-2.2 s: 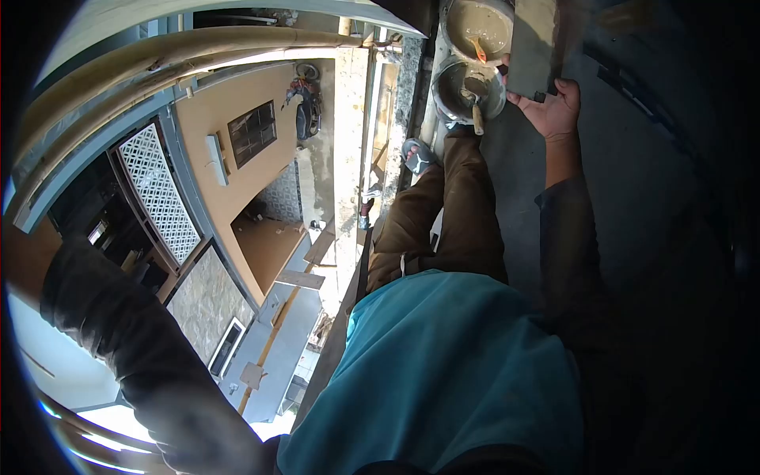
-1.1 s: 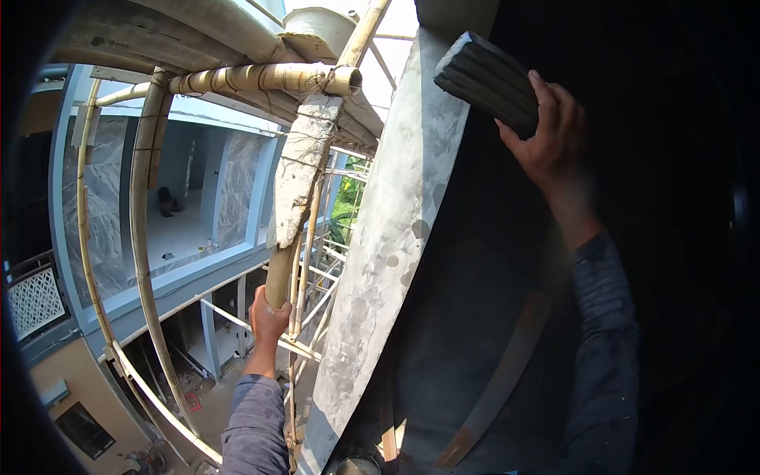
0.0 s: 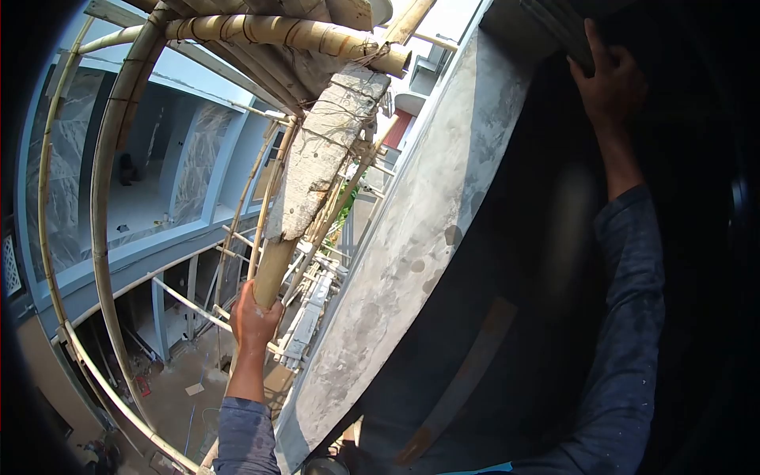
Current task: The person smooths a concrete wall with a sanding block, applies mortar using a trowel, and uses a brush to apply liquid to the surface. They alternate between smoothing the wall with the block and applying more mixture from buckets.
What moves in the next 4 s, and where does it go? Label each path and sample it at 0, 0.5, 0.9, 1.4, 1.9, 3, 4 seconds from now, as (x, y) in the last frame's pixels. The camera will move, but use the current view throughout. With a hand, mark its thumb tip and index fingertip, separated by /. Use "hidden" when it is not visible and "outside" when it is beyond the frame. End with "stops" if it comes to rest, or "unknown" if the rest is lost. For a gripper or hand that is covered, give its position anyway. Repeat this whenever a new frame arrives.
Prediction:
grey ribbed sanding block: (560, 26) (486, 19) (559, 21) (515, 9) (492, 29) (403, 332) (452, 30)
left hand: (276, 298)/(257, 278) (276, 300)/(256, 278) (276, 299)/(254, 276) (277, 299)/(254, 276) (275, 299)/(254, 276) (373, 360)/(387, 302) outside/(459, 8)
right hand: (573, 56)/(575, 19) (521, 42)/(501, 12) (564, 45)/(573, 11) (547, 35)/outside (520, 52)/(498, 21) (462, 319)/(400, 347) (454, 236)/(461, 218)

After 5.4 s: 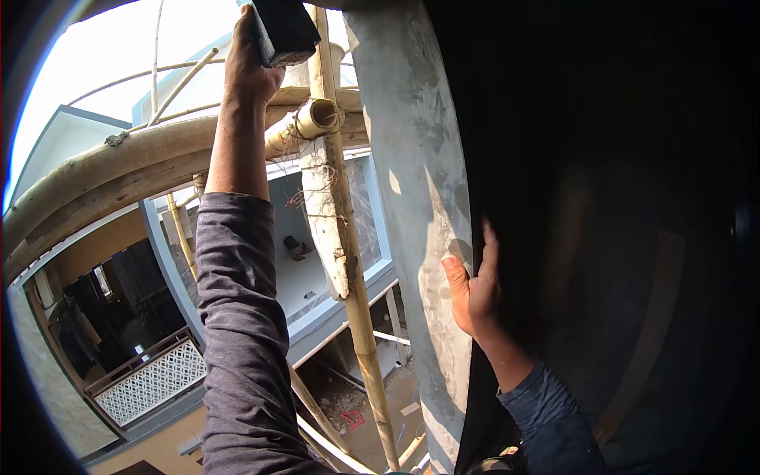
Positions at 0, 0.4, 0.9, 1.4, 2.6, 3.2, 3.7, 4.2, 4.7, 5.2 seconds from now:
grey ribbed sanding block: (283, 28) (330, 36) (298, 50) (337, 11) (305, 30) outside outside (98, 28) (336, 474) outside
left hand: (249, 7)/(275, 2) (313, 4)/(326, 9) (275, 30)/(297, 34) (294, 12)/(325, 12) (257, 35)/(301, 28) outside outside unknown
right hand: (444, 254)/(482, 218) (443, 254)/(480, 218) (446, 254)/(482, 216) (448, 260)/(480, 220) (446, 257)/(482, 225) (446, 254)/(482, 224) (447, 256)/(484, 227) (445, 255)/(483, 222) (400, 432)/(431, 370) outside/(432, 461)

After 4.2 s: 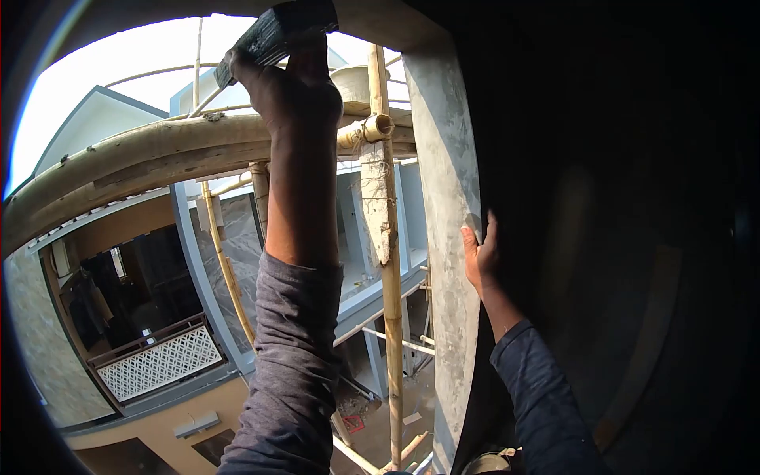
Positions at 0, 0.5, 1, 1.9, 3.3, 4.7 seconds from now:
grey ribbed sanding block: (275, 36) (360, 421) (443, 431) (527, 434) (549, 244) (564, 382)
left hand: (246, 45)/(270, 37) (362, 416)/(350, 404) (429, 430)/(417, 398) (401, 306)/(395, 300) (399, 310)/(387, 299) (403, 305)/(396, 303)
right hand: (463, 225)/(489, 206) (430, 343)/(453, 295) (434, 448)/(443, 413) (543, 434)/(515, 426) (547, 262)/(536, 241) (565, 377)/(576, 377)

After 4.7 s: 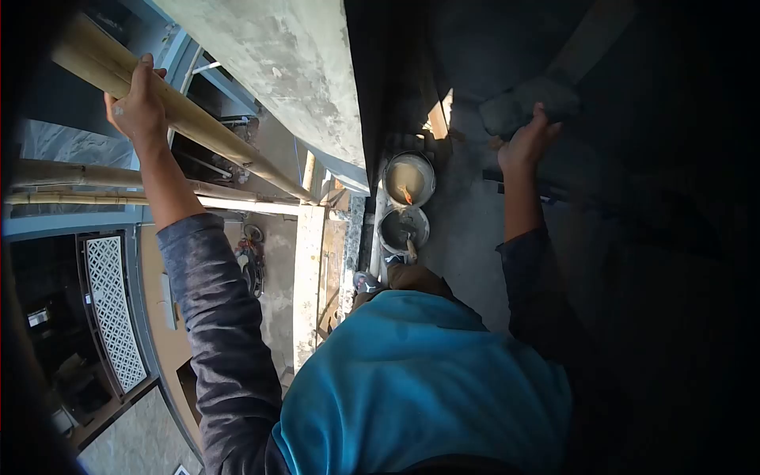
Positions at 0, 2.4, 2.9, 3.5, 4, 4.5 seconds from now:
grey ribbed sanding block: (528, 106) (406, 180) (406, 180) hidden hidden hidden
wooden-handled metal trowel: (410, 235) (413, 243) outside hidden hidden hidden
left hand: (147, 54)/(139, 60) (145, 54)/(137, 62) (141, 66)/(124, 64) stops
right hand: (537, 103)/(545, 102) (417, 254)/(424, 244) (269, 219)/(241, 98) unknown

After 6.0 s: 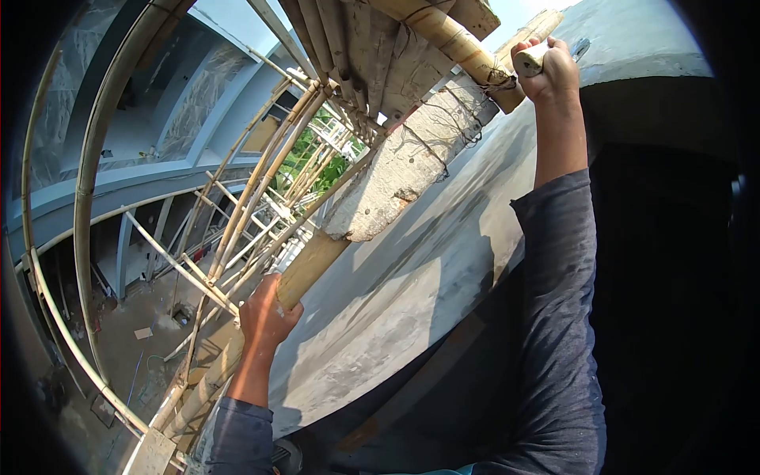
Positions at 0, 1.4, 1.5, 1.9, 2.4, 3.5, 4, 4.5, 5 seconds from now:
wooden-handled metal trowel: (556, 55) (591, 56) (584, 66) (610, 60) (576, 75) (542, 68) (560, 65) (575, 62) (586, 67)
right hand: (548, 34)/(536, 36) (571, 42)/(555, 39) (565, 48)/(551, 47) (581, 40)/(568, 39) (559, 57)/(550, 58) (539, 49)/(528, 48) (547, 43)/(535, 44) stops

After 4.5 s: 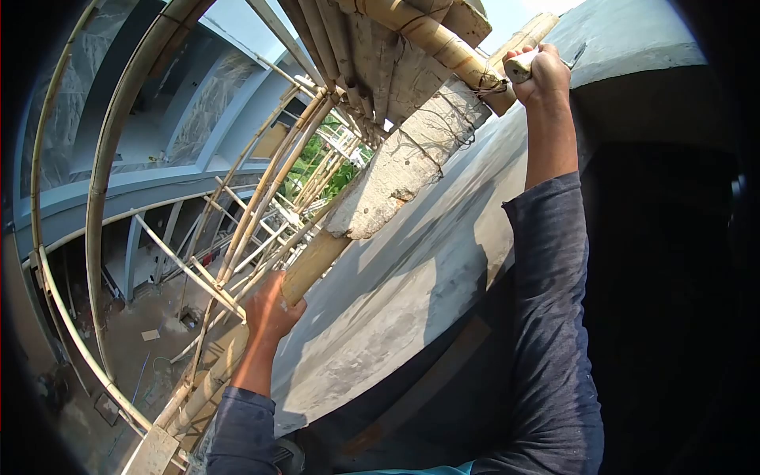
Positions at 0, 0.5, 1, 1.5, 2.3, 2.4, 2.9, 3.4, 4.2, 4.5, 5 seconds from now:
grey ribbed sanding block: hidden hidden hidden (280, 455) (280, 455) (280, 455) (272, 460) (280, 455) (317, 466) (296, 458) (257, 451)
wooden-handled metal trowel: (551, 61) (560, 64) (592, 70) (479, 414) outside stops
left hand: (299, 297)/(286, 270) (296, 295)/(287, 272) (301, 297)/(287, 268) (305, 293)/(290, 277) (326, 316)/(313, 295) (324, 318)/(312, 298) (314, 318)/(305, 300) (311, 309)/(299, 292) (303, 300)/(273, 275) (269, 451)/(274, 447) (241, 457)/(267, 438)
right hand: (542, 40)/(530, 44) (539, 46)/(528, 48) (569, 55)/(550, 54) (449, 417)/(459, 405) outside outside/(294, 472) (280, 455)/(287, 454) (277, 455)/(279, 456) (324, 458)/(315, 456) (310, 446)/(296, 443) (437, 371)/(432, 357)

